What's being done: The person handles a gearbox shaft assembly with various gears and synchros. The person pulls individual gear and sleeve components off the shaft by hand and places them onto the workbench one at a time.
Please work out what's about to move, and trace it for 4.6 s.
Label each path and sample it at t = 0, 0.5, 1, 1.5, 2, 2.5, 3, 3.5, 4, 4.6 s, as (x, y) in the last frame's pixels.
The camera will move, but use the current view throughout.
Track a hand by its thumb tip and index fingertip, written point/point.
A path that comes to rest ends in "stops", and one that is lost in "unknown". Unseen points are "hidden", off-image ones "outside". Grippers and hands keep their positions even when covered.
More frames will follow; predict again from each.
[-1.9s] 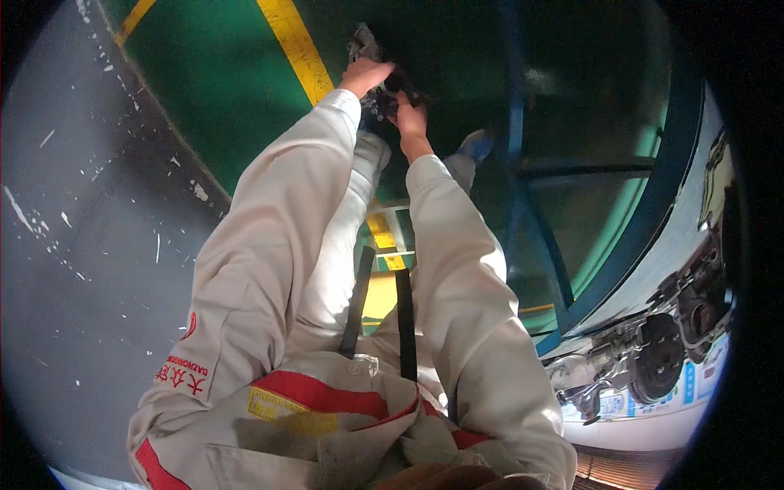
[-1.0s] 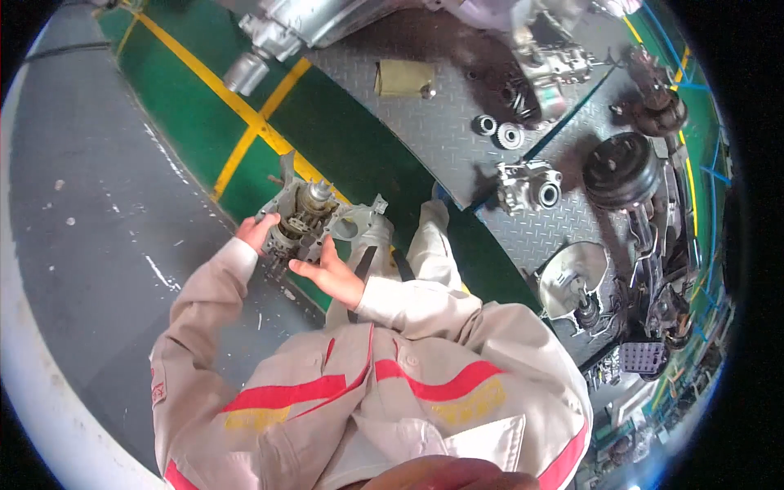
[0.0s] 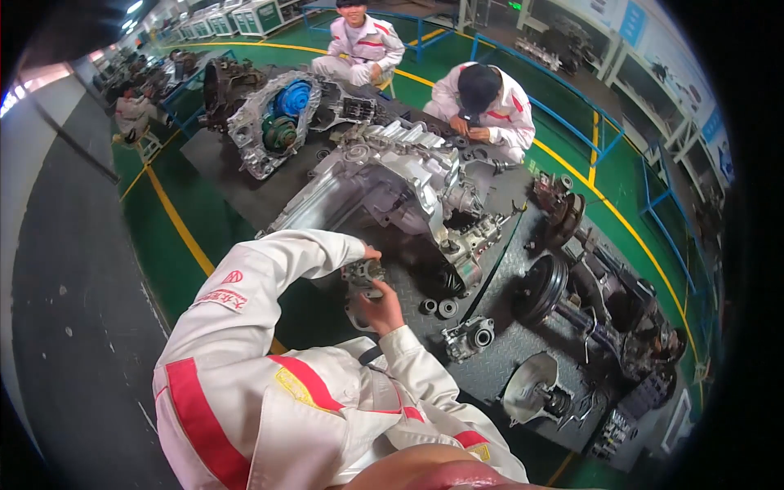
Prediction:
left hand: (380, 259)/(363, 258) (395, 252)/(380, 258) (342, 266)/(341, 278) (321, 332)/(319, 333) (394, 354)/(394, 353) (465, 381)/(464, 382) (513, 382)/(521, 372) (513, 385)/(513, 372) (510, 384)/(505, 375) (509, 383)/(506, 373)
right hand: (371, 283)/(367, 278) (386, 282)/(380, 282) (423, 346)/(415, 351) (449, 392)/(436, 399) (466, 452)/(464, 453) (451, 466)/(448, 465) (542, 438)/(547, 433) (556, 411)/(562, 402) stops

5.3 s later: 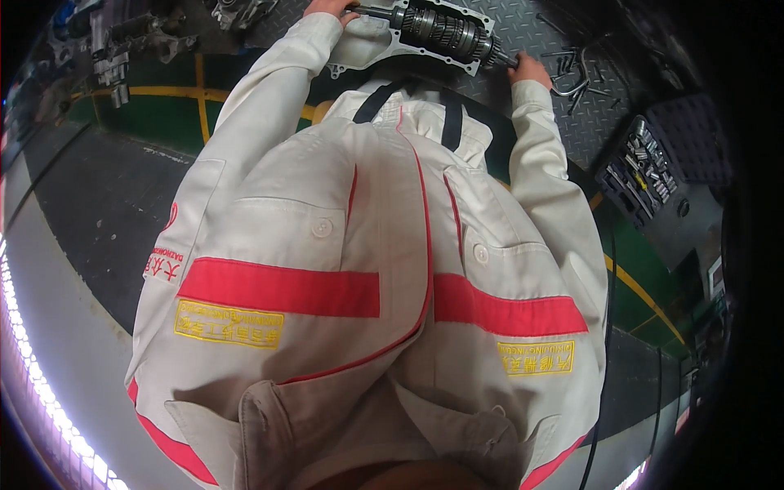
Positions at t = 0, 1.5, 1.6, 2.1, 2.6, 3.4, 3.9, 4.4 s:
steel gear shaft assembly: (441, 31) (443, 32) (445, 34) (442, 34) (441, 34) (438, 51) (417, 89) (395, 85)
left hand: (349, 13)/(351, 3) (358, 17)/(357, 7) (360, 22)/(352, 13) (356, 20)/(353, 14) (354, 23)/(350, 19) (342, 34)/(345, 29) (340, 33)/(325, 41) (313, 38)/(301, 47)
right hand: (507, 68)/(516, 58) (508, 67)/(518, 64) (502, 74)/(512, 73) (506, 69)/(511, 63) (504, 71)/(509, 63) (519, 83)/(528, 98) (501, 161)/(509, 155) (506, 145)/(513, 131)

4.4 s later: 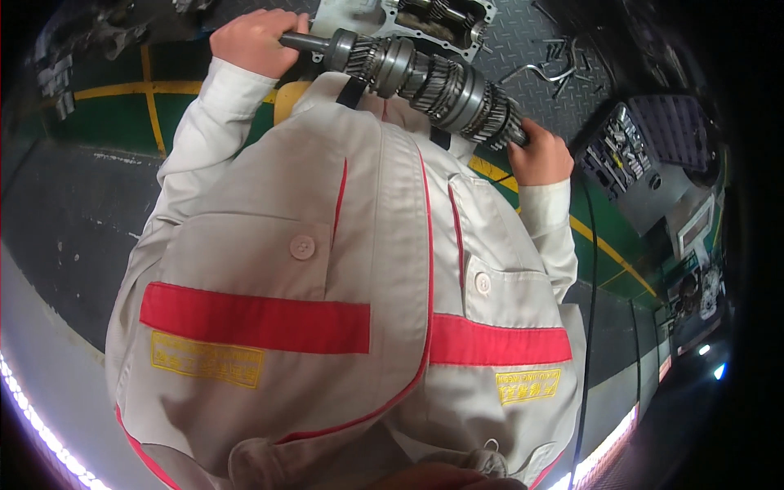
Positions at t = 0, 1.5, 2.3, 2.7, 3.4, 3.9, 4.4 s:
steel gear shaft assembly: (425, 83) (416, 40) (424, 23) (430, 25) stops
left hand: (307, 17)/(290, 27) (321, 4)/(306, 8) outside outside (332, 1)/outside (332, 1)/outside outside
right hand: (510, 141)/(517, 126) (488, 66)/(495, 66) (489, 55)/(490, 47) (492, 55)/(493, 46) stops

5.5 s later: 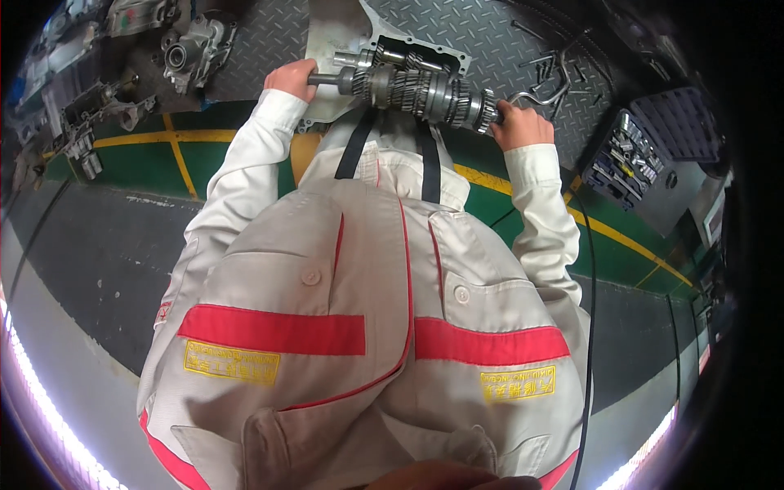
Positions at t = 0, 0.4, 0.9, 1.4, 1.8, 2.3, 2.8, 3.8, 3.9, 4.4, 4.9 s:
steel gear shaft assembly: (416, 94) (405, 113) (401, 109) (396, 117) (381, 129) (401, 131) (421, 143) (416, 77) (416, 75) (414, 73) (420, 78)
left hand: (311, 81)/(312, 72) (325, 90)/(324, 85) (321, 78)/(321, 69) (297, 81)/(295, 69) (261, 96)/(268, 63) (316, 99)/(329, 67) (375, 135)/(388, 89) (351, 74)/(372, 33) (354, 74)/(373, 29) (323, 65)/(330, 30) (338, 59)/(334, 46)
right hand: (495, 123)/(500, 108) (507, 161)/(520, 154) (499, 167)/(510, 153) (488, 175)/(498, 159) (488, 185)/(493, 176) (511, 213)/(527, 195) (523, 216)/(536, 209) (487, 107)/(496, 98) (486, 106)/(494, 97) (486, 102)/(493, 91) (491, 110)/(499, 99)

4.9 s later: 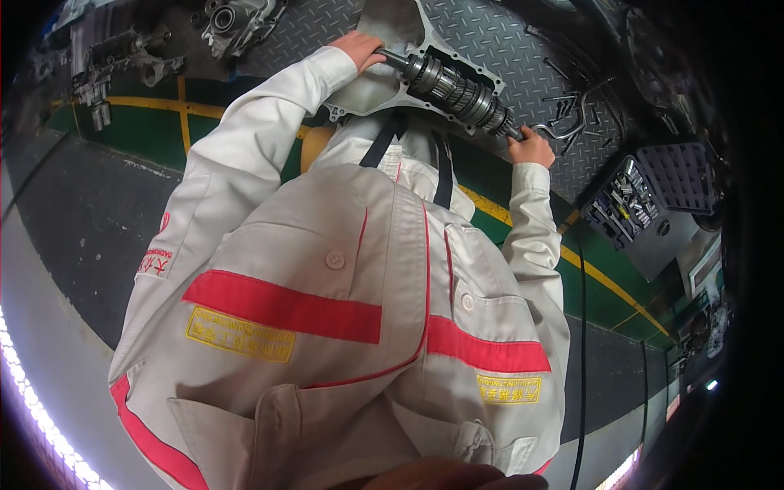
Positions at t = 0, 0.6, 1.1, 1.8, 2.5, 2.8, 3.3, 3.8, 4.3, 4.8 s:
steel gear shaft assembly: (453, 93) (453, 92) (454, 94) (448, 98) (433, 103) (436, 101) (442, 99) (445, 99) (449, 96) (455, 101)
left hand: (382, 58)/(380, 46) (379, 58)/(375, 44) (378, 64)/(373, 52) (361, 65)/(361, 53) (336, 67)/(341, 55) (339, 68)/(344, 58) (347, 70)/(350, 54) (354, 72)/(358, 54) (365, 73)/(359, 58) (369, 78)/(372, 60)
right hand: (510, 136)/(519, 128) (507, 135)/(515, 125) (509, 134)/(517, 123) (507, 135)/(511, 128) (497, 139)/(503, 131) (498, 130)/(503, 125) (501, 117)/(508, 130) (501, 116)/(508, 127) (503, 116)/(509, 126) (503, 123)/(512, 130)

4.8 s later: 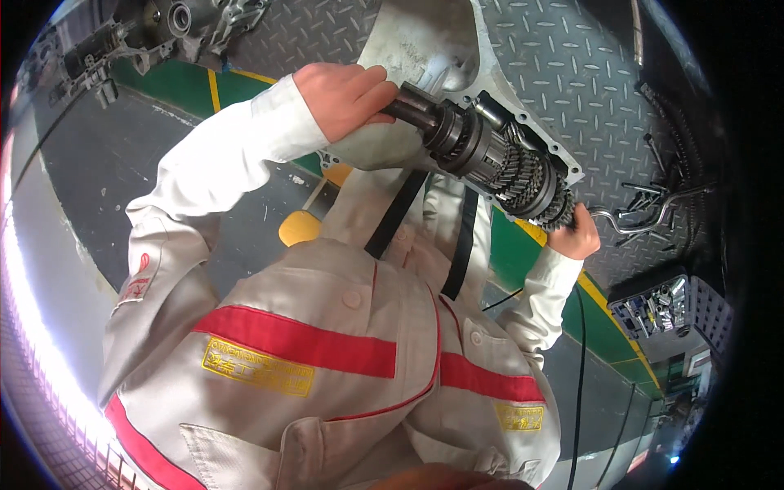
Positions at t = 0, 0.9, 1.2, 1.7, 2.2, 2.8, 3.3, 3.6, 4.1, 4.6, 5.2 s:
steel gear shaft assembly: (505, 169) (508, 174) (508, 177) (504, 178) (505, 173) (504, 180) (507, 217) (497, 226) (489, 211) (389, 275) outside
left hand: (379, 120)/(385, 92) (380, 121)/(392, 96) (374, 125)/(387, 95) (375, 125)/(386, 95) (376, 121)/(388, 92) (376, 125)/(382, 93) (376, 137)/(386, 109) (366, 140)/(370, 118) (348, 139)/(355, 119) (151, 296)/(135, 301) unknown
right hand: (561, 199)/(569, 210) (561, 205)/(569, 215) (566, 206)/(569, 220) (565, 203)/(569, 216) (561, 206)/(568, 216) (559, 220)/(571, 237) (578, 283)/(591, 291) (580, 319)/(590, 316) (562, 269)/(579, 261) (510, 243)/(518, 241) (382, 292)/(397, 296)

